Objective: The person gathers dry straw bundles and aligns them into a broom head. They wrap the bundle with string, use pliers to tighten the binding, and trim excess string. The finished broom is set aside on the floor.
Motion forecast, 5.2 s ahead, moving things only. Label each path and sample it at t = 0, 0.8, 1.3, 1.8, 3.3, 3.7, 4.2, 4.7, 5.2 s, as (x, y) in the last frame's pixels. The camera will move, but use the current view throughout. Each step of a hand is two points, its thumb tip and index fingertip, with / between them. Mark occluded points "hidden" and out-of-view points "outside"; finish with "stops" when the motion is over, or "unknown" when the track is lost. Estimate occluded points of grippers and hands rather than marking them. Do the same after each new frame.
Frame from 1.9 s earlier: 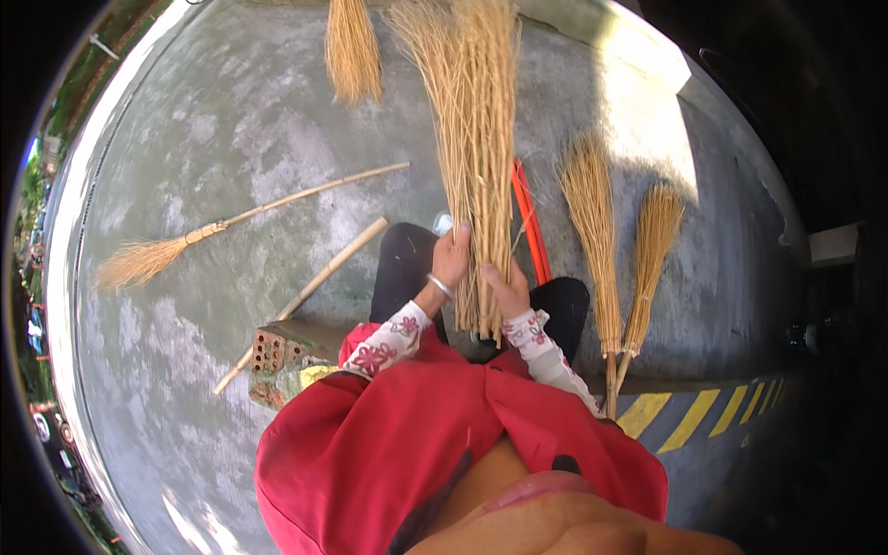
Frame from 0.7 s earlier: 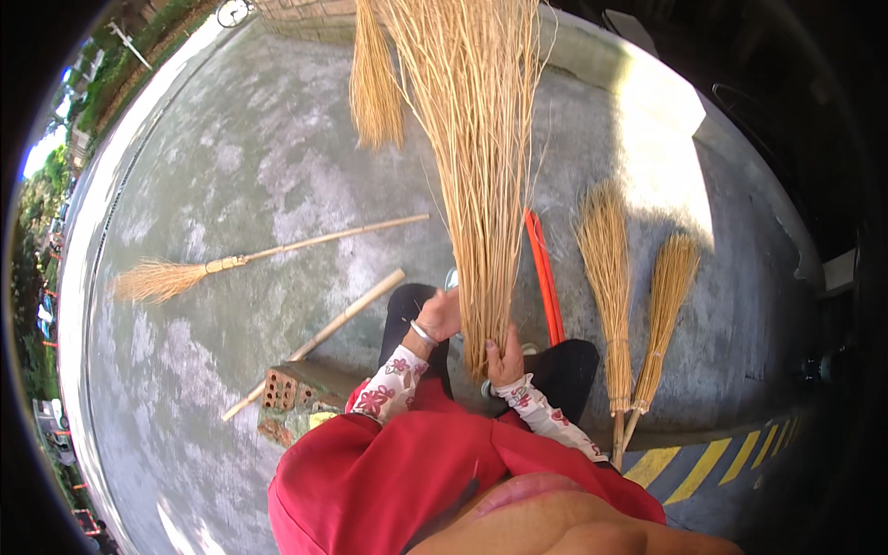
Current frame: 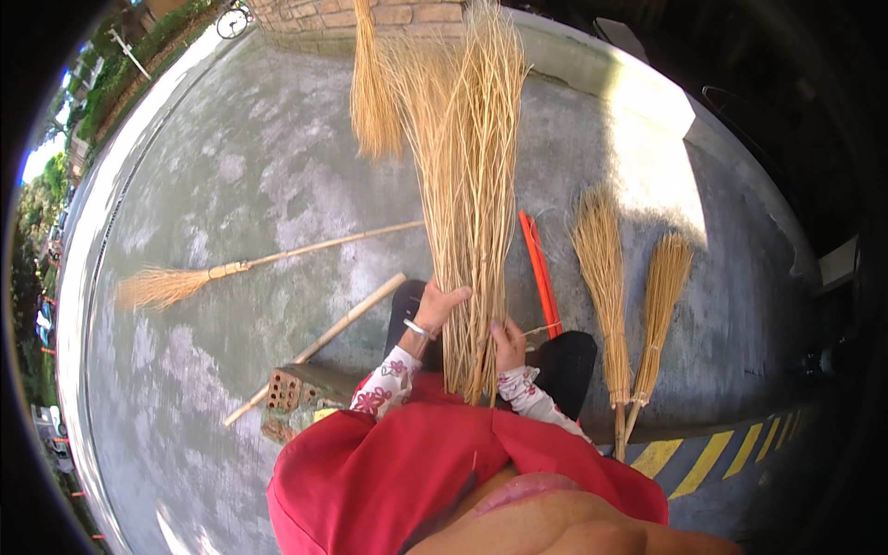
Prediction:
large loose straw bundle: (468, 201) (457, 203) (461, 242) (466, 253) (499, 274) (501, 262) (489, 219) (371, 181) (302, 195)
smaller loose straw bundle: hidden (524, 203) (531, 251) (529, 251) (542, 259) (547, 255) (591, 232) (641, 213) (756, 245)
left hand: (468, 289)/(462, 270) (469, 294)/(459, 260) (472, 301)/(472, 278) (469, 286)/(468, 279) (512, 297)/(516, 284) (517, 297)/(521, 290) (472, 270)/(477, 263) (343, 257)/(344, 241) (241, 298)/(235, 281)
right hand: (489, 324)/(484, 310) (486, 333)/(492, 315) (525, 336)/(512, 310) (551, 315)/(522, 290) (531, 311)/(554, 280) (542, 306)/(562, 276) (596, 300)/(616, 269) (692, 345)/(702, 314) (725, 361)/(728, 352)

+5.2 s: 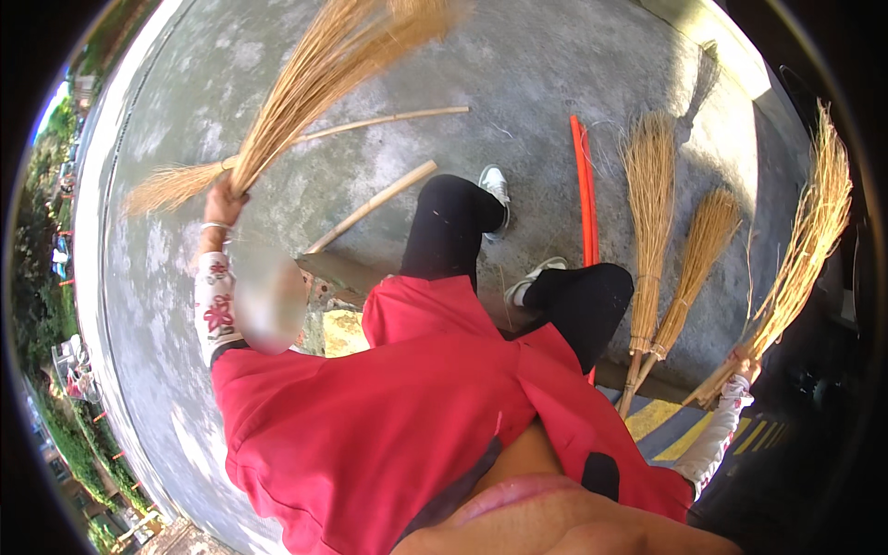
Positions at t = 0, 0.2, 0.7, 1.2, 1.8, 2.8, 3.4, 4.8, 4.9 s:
large loose straw bundle: (316, 76) (309, 31) (363, 42) (510, 115) (535, 190) (595, 100) (616, 72) (567, 166) (554, 177)
smaller loose straw bundle: (805, 257) (725, 204) (537, 132) stops
left hand: (244, 193)/(238, 175) (289, 164)/(282, 160) outside (532, 149)/(543, 131) (546, 243)/(539, 252) (546, 311)/(548, 253) (550, 312)/(554, 260) (572, 189)/(596, 177) (557, 250)/(570, 225)
right hand: (738, 348)/(744, 341) (684, 272)/(683, 269) (582, 198)/(585, 166) (545, 322)/(535, 332) (532, 308)/(531, 313) (561, 203)/(564, 188) (558, 231)/(580, 203) (504, 285)/(502, 271) (489, 315)/(490, 301)

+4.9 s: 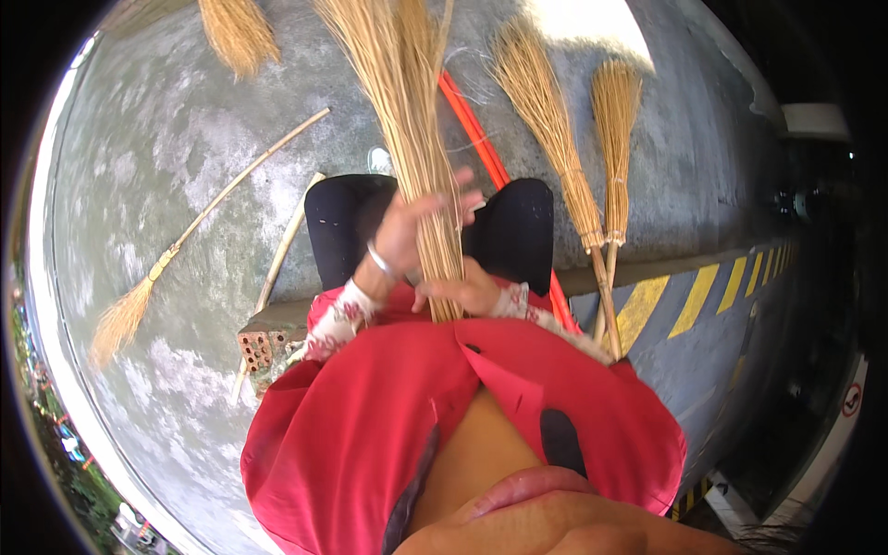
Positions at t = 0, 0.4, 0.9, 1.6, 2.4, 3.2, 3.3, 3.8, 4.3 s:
large loose straw bundle: (409, 125) (379, 94) (366, 58) (446, 40) (418, 54) outside (297, 25) (374, 36) (438, 37)
thin straw broom with long bamboo handle: (201, 218) (201, 218) (201, 218) (201, 218) (226, 214) (189, 252) (197, 272) (240, 305) (330, 189)
left hand: (443, 191)/(453, 160) (433, 198)/(440, 169) (434, 150)/(427, 147) (333, 136)/(338, 126) (285, 158)/(286, 163) (426, 122)/(446, 121) (450, 144)/(478, 149) (242, 272)/(265, 249) (315, 182)/(321, 182)
right hand: (417, 286)/(414, 272) (423, 287)/(417, 274) (414, 219)/(415, 198) (449, 186)/(450, 179) (443, 198)/(444, 187) (441, 130)/(418, 106) (485, 161)/(466, 138) (570, 254)/(557, 236) (594, 257)/(582, 229)

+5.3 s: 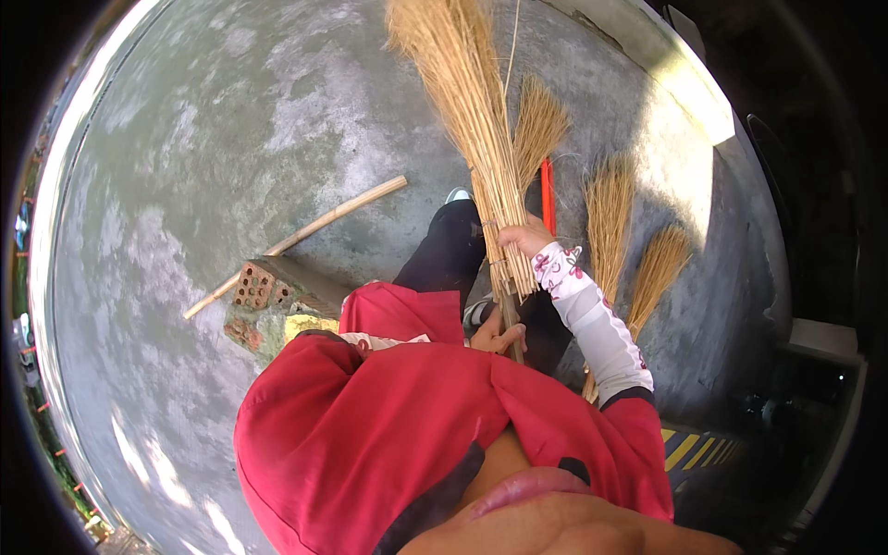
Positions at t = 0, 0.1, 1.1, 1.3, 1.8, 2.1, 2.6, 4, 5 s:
large loose straw bundle: (476, 132) (477, 135) (381, 135) (410, 139) (453, 144) (409, 156) (423, 179) (371, 168) (340, 164)
thin straw broom with long bamboo handle: (508, 308) (510, 313) hidden hidden hidden hidden (515, 360) (363, 234) (314, 205)
left hand: (519, 326)/(518, 311) (519, 329)/(519, 315) (455, 214)/(459, 211) (481, 211)/(471, 207) (489, 188)/(492, 187) (440, 201)/(466, 195) (413, 188)/(393, 160) (435, 220)/(453, 200) (400, 203)/(412, 182)
right hand: (499, 235)/(494, 224) (497, 242)/(491, 228) (476, 324)/(489, 271) (488, 317)/(483, 288) (499, 310)/(497, 284) (468, 317)/(491, 277) (479, 283)/(468, 275) (530, 279)/(535, 241) (577, 373)/(590, 374)

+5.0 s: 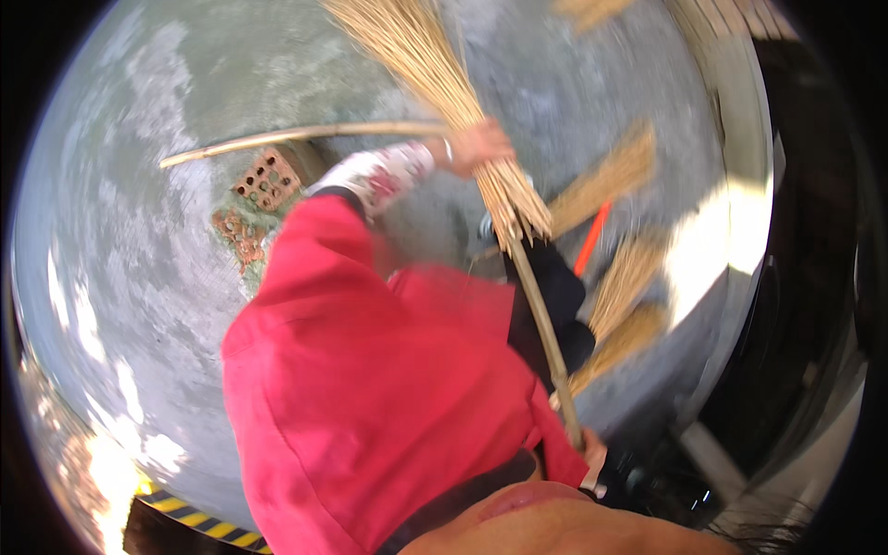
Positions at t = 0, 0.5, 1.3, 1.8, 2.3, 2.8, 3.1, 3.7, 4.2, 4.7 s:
large loose straw bundle: (444, 90) (487, 151) (441, 131) (451, 138) (445, 130) (455, 112) (555, 115) (596, 181) (549, 166) (574, 213)
thin straw broom with long bamboo handle: (524, 271) (503, 334) (489, 318) (485, 324) (479, 317) (494, 328) (510, 355) (539, 406) (530, 396) (522, 385)
left hand: (481, 170)/(510, 162) (492, 215)/(523, 218) (468, 218)/(490, 206) (475, 166)/(468, 169) (474, 178)/(466, 182) (479, 165)/(488, 169) (534, 197)/(570, 166) (578, 288)/(589, 278) (559, 276)/(565, 253) (581, 267)/(577, 253)
right hand: (563, 429)/(569, 431) (525, 274)/(549, 249) (474, 252)/(461, 251) (464, 252)/(462, 255) (463, 252)/(456, 258) (465, 272)/(488, 246) (499, 324)/(554, 275) (540, 338)/(560, 303) (517, 318)/(535, 290) (525, 329)/(566, 300)

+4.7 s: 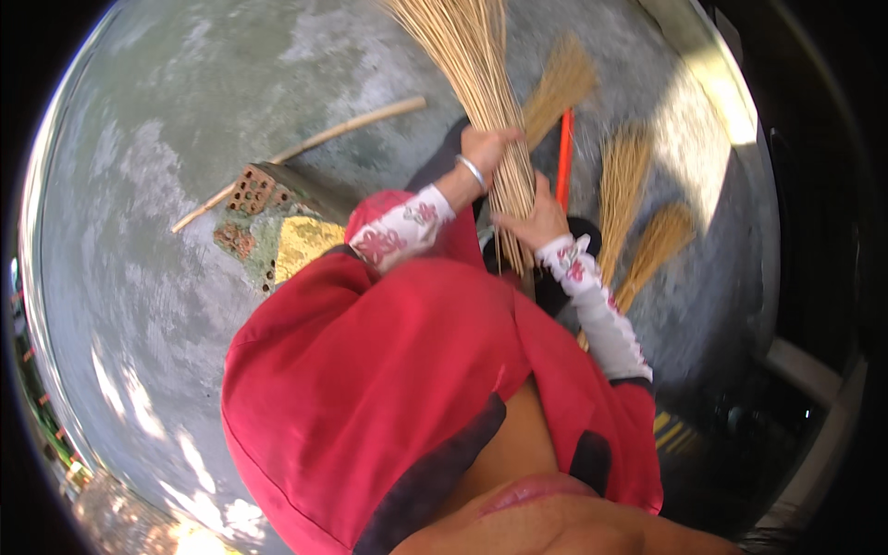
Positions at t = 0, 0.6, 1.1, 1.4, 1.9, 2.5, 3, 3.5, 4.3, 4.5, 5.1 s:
large loose straw bundle: (481, 90) (511, 135) (504, 137) (490, 120) (482, 102) (447, 72) (458, 66) (438, 76) (428, 57) (421, 55) (447, 101)
left hand: (519, 134)/(514, 128) (521, 115)/(517, 122) (523, 135)/(522, 132) (514, 143)/(515, 133) (508, 148)/(514, 140) (474, 146)/(492, 139) (488, 165)/(500, 141) (480, 167)/(491, 146) (461, 174)/(492, 146) (463, 173)/(500, 140) (466, 146)/(499, 133)
right hand: (496, 215)/(528, 175) (518, 201)/(548, 200) (495, 208)/(530, 204) (503, 202)/(532, 194) (489, 185)/(524, 172) (494, 191)/(506, 186) (503, 203)/(519, 191) (515, 209)/(525, 194) (463, 219)/(518, 153) (467, 220)/(508, 161) (481, 207)/(476, 165)

